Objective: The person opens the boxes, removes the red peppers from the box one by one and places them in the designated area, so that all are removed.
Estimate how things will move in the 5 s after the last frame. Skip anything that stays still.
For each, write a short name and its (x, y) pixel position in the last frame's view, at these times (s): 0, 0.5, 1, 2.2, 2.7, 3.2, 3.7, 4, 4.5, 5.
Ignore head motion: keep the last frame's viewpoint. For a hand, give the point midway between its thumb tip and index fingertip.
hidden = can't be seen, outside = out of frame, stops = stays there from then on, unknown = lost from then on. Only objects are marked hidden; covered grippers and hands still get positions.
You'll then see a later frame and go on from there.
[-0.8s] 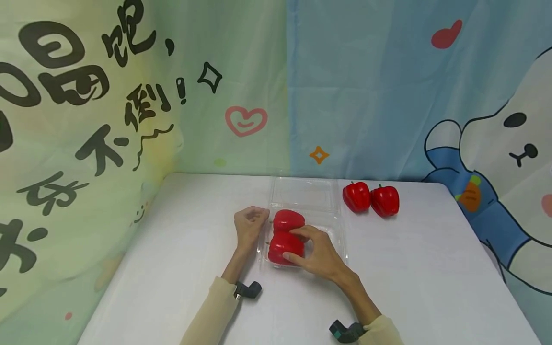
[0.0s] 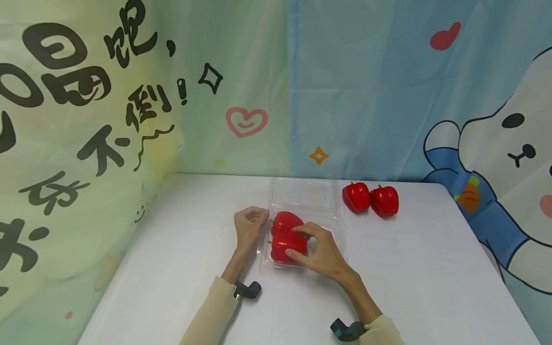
red bell pepper: (289, 246) (290, 245) (295, 243) (321, 229) (327, 228) (331, 226) (340, 223) (343, 222) (349, 221) (357, 220)
right hand: (296, 240) (297, 238) (301, 237) (329, 226) (334, 224) (339, 222) (348, 219) (352, 218) (358, 216) (366, 215)

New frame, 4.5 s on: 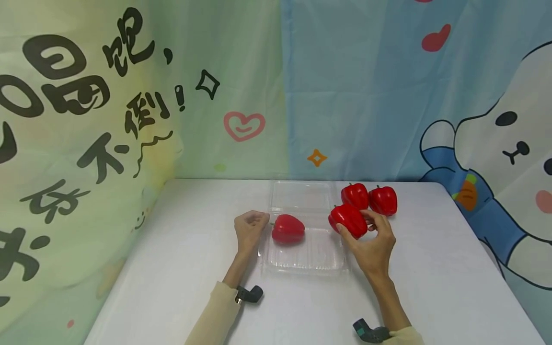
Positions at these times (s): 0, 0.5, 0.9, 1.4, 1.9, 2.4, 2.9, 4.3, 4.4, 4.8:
red bell pepper: (348, 221) (355, 220) (360, 220) (363, 220) (364, 223) (364, 227) (365, 228) stops
right hand: (357, 216) (364, 215) (369, 215) (372, 216) (371, 219) (371, 222) (372, 224) (373, 229) stops

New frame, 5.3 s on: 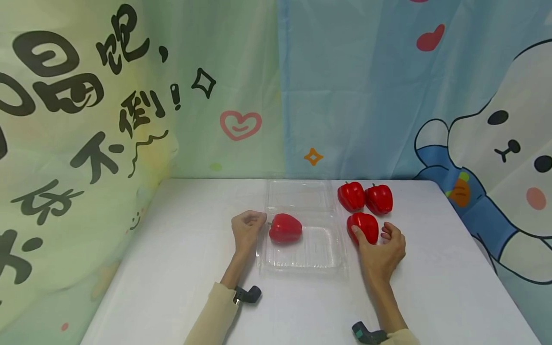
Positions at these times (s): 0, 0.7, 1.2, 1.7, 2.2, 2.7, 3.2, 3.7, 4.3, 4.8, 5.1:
right hand: (375, 223) (346, 217) (324, 218) (313, 222) (307, 223) (303, 223) stops

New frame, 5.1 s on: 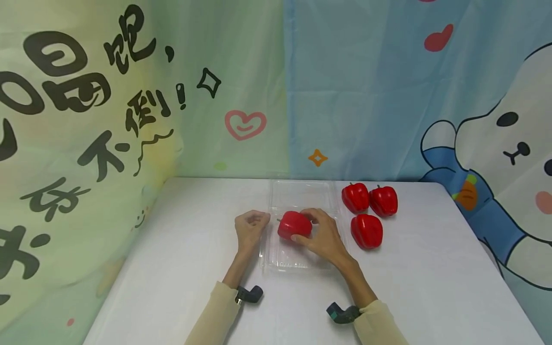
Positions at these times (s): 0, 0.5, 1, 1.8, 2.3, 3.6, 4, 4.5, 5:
red bell pepper: (295, 226) (298, 227) (303, 225) (310, 222) (321, 218) (339, 212) (347, 212) (361, 212) (371, 212)
right hand: (304, 224) (306, 225) (310, 223) (318, 220) (328, 216) (349, 211) (357, 210) (371, 209) (382, 210)

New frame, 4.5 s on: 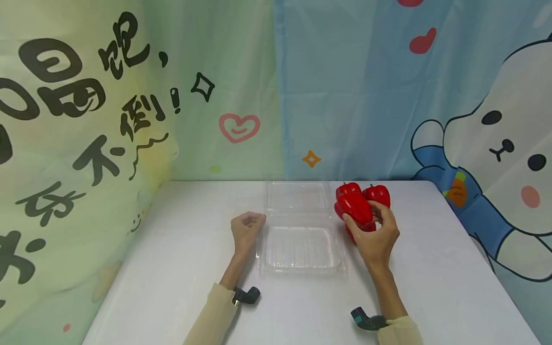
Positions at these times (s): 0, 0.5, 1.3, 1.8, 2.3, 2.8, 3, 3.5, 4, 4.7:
red bell pepper: (354, 210) (364, 210) (378, 212) (384, 214) (390, 217) (393, 220) (394, 222) (393, 228) stops
right hand: (363, 207) (374, 208) (388, 209) (393, 210) (399, 214) (402, 217) (403, 219) (400, 225) (399, 227) (402, 229)

